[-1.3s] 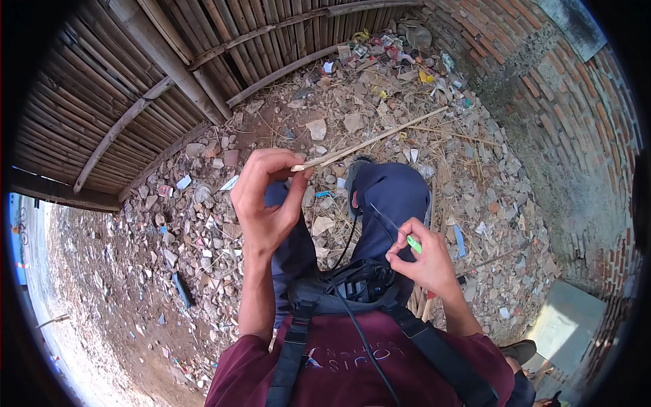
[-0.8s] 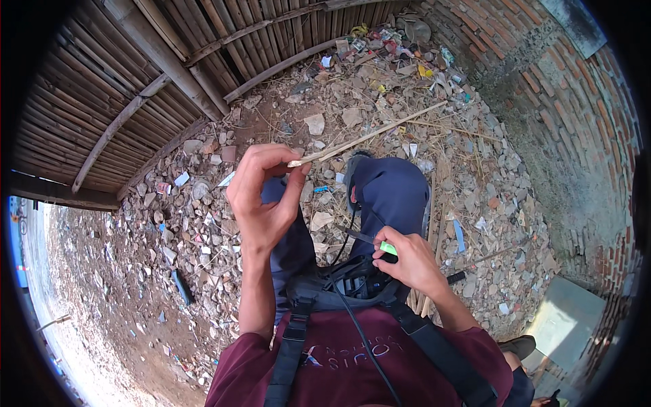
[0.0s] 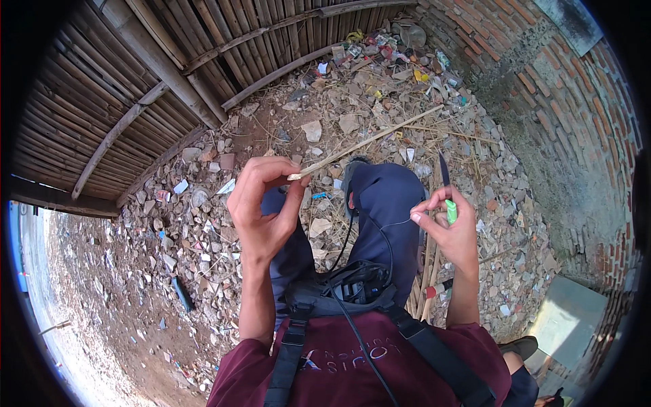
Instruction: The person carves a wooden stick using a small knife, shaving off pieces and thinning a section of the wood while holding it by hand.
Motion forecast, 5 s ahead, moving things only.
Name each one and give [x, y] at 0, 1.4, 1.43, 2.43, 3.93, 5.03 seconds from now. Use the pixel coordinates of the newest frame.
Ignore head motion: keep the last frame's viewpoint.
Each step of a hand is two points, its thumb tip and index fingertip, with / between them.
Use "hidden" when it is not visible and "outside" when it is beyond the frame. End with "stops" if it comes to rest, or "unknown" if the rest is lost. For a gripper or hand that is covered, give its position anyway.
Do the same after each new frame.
long pale wooden stick: [309, 170] [327, 182] stops
small knife with green handle: [449, 198] [332, 197] [332, 196] [328, 198] [327, 198] [323, 209]
left hand: [299, 177]/[292, 167] [301, 211]/[296, 210] [301, 211]/[296, 210] [301, 213]/[296, 211] [297, 213]/[299, 212] [300, 227]/[309, 222]
right hand: [416, 215]/[431, 208] [337, 206]/[340, 224] [337, 206]/[339, 224] [329, 202]/[335, 222] [330, 202]/[339, 223] [326, 214]/[350, 229]

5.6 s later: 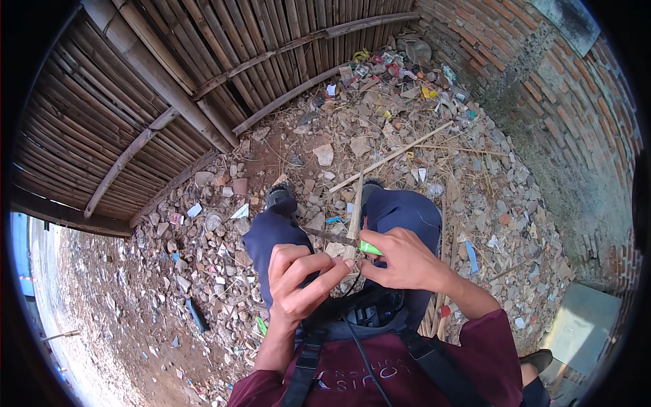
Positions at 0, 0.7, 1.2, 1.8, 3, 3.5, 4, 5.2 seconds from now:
small knife with green handle: [357, 244] [368, 246] [364, 244] [370, 246] [361, 215] [359, 238] [354, 236] [358, 242]
left hand: [338, 268]/[350, 262] [360, 277]/[372, 269] [362, 281]/[374, 272] [357, 275]/[367, 263] [348, 261]/[359, 255] [339, 270]/[349, 259] [337, 264]/[344, 258] [350, 278]/[358, 263]
right hand: [363, 264]/[369, 256] [380, 250]/[385, 249] [384, 247]/[382, 244] [384, 250]/[382, 246] [374, 222]/[375, 223] [373, 244]/[371, 244] stops

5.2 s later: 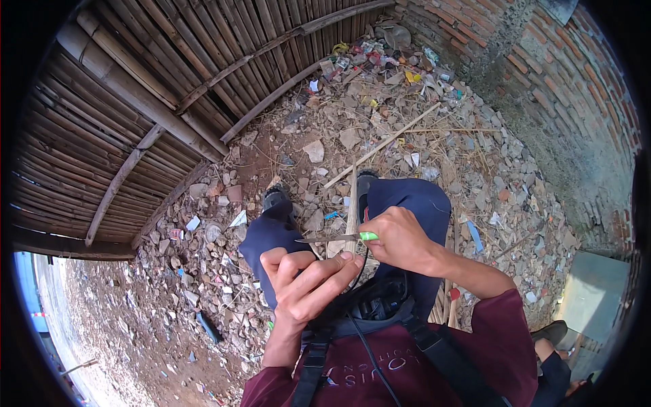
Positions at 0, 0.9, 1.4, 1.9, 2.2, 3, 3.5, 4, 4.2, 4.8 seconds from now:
long pale wooden stick: [353, 209] [351, 212] [354, 211] [352, 211] [349, 208] [342, 215] [344, 214] [338, 189] [344, 162] [374, 110]
small knife with green handle: [356, 237] [356, 232] [358, 238] [359, 231] [359, 219] [350, 229] [352, 220] [373, 183] [378, 180] [396, 131]
left hand: [350, 275]/[356, 260] [348, 276]/[354, 261] [352, 277]/[357, 263] [350, 276]/[355, 260] [346, 273]/[354, 257] [339, 273]/[344, 266] [341, 276]/[346, 265] [338, 281]/[332, 286] [343, 287]/[343, 301] [359, 253]/[341, 224]
right hand: [374, 239]/[370, 239] [374, 235]/[367, 232] [375, 241]/[374, 240] [377, 235]/[372, 235] [375, 224]/[372, 225] [367, 231]/[362, 230] [367, 225]/[366, 226] [355, 199]/[365, 210] [374, 177]/[348, 196] [364, 150]/[368, 145]

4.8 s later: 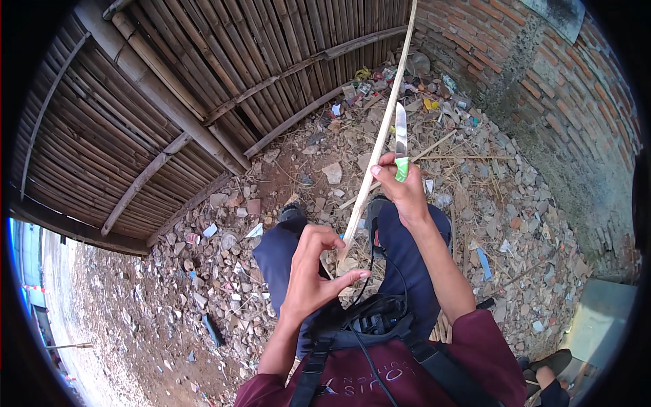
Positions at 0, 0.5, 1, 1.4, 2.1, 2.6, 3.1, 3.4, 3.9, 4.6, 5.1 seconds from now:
long pale wooden stick: [382, 134] [381, 119] [353, 114] [348, 118] [340, 122] [344, 122] [377, 136] [382, 121] [365, 119] [374, 135] [371, 136]
small knife with green handle: [402, 155] [393, 164] [363, 209] [358, 211] [356, 210] [358, 208] [388, 130] [428, 116] [390, 145] [399, 149] [397, 149]
left hand: [359, 263]/[345, 235] [345, 219]/[350, 234] [346, 222]/[353, 237] [350, 230]/[340, 246] [361, 230]/[351, 244] [358, 232]/[358, 244] [378, 266]/[369, 281] [361, 253]/[353, 266] [362, 233]/[357, 246] [394, 398]/outside [399, 296]/[428, 285]
right hand: [372, 170]/[376, 167] [376, 172]/[374, 172] [366, 209]/[360, 202] [363, 207]/[357, 201] [360, 208]/[356, 199] [356, 204]/[357, 199] [388, 135]/[383, 126] [409, 121]/[394, 120] [363, 161]/[359, 150] [369, 159]/[374, 149] [365, 160]/[371, 149]

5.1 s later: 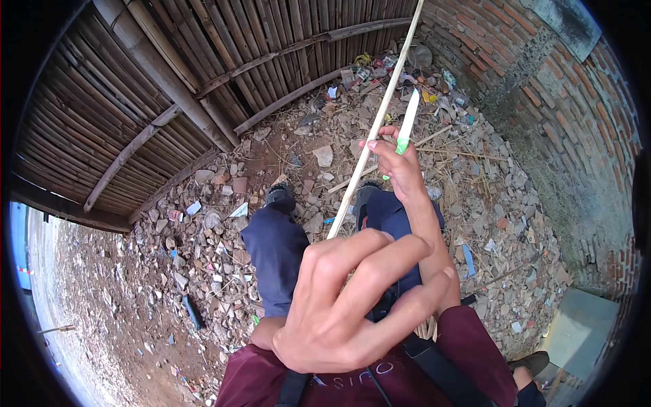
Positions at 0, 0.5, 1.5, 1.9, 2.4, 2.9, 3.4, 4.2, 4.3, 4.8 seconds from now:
long pale wooden stick: [378, 121] [382, 94] [353, 82] [371, 89] [354, 82] [354, 81] [332, 95] [360, 82] [362, 85] [385, 87]
small knife with green handle: [404, 137] [397, 134] [353, 169] [362, 162] [363, 167] [353, 179] [353, 168] [351, 180] [356, 182] [364, 172]
left hand: [412, 290]/[449, 281] [353, 190]/[345, 201] [326, 185]/[333, 205] [325, 185]/[333, 209] [338, 189]/[336, 198] [345, 188]/[330, 177] [324, 185]/[322, 167] [346, 187]/[332, 184] [353, 188]/[335, 183] [353, 191]/[349, 180]
right hand: [370, 145]/[377, 134] [371, 142]/[374, 134] [358, 183]/[352, 163] [364, 172]/[363, 160] [363, 176]/[364, 169] [351, 187]/[359, 180] [356, 176]/[362, 176] [345, 190]/[353, 177] [346, 188]/[351, 178] [354, 168]/[354, 168]

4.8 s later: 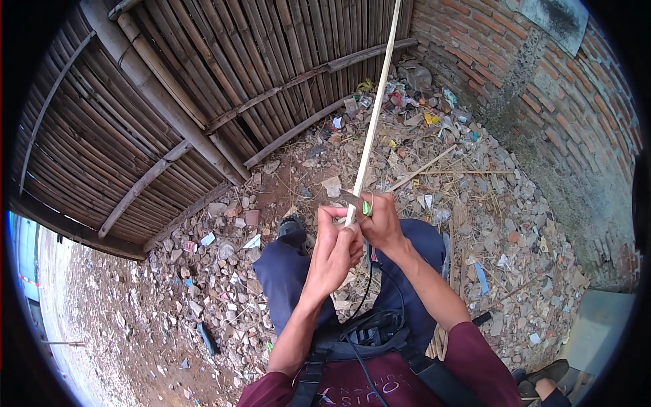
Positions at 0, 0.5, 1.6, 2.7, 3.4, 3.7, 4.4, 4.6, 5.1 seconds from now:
long pale wooden stick: [373, 122] [332, 130] [348, 123] [349, 118] [353, 107] [391, 127] [364, 93] [365, 94] [356, 96]
small knife with green handle: [362, 206] [369, 197] [350, 214] [355, 208] [356, 200] [395, 148] [365, 198] [357, 206] [353, 201]
left hand: [350, 225]/[346, 215] [349, 217]/[339, 218] [361, 220]/[344, 222] [353, 223]/[342, 223] [354, 231]/[342, 232] [372, 264]/[359, 263] [356, 232]/[344, 231] [353, 230]/[342, 225] [350, 229]/[340, 227]
right hand: [352, 202]/[353, 202] [360, 200]/[358, 191] [343, 206]/[347, 209] [352, 191]/[356, 208] [356, 181]/[357, 200] [389, 140]/[386, 160] [362, 177]/[362, 189] [355, 184]/[360, 200] [350, 184]/[355, 200]

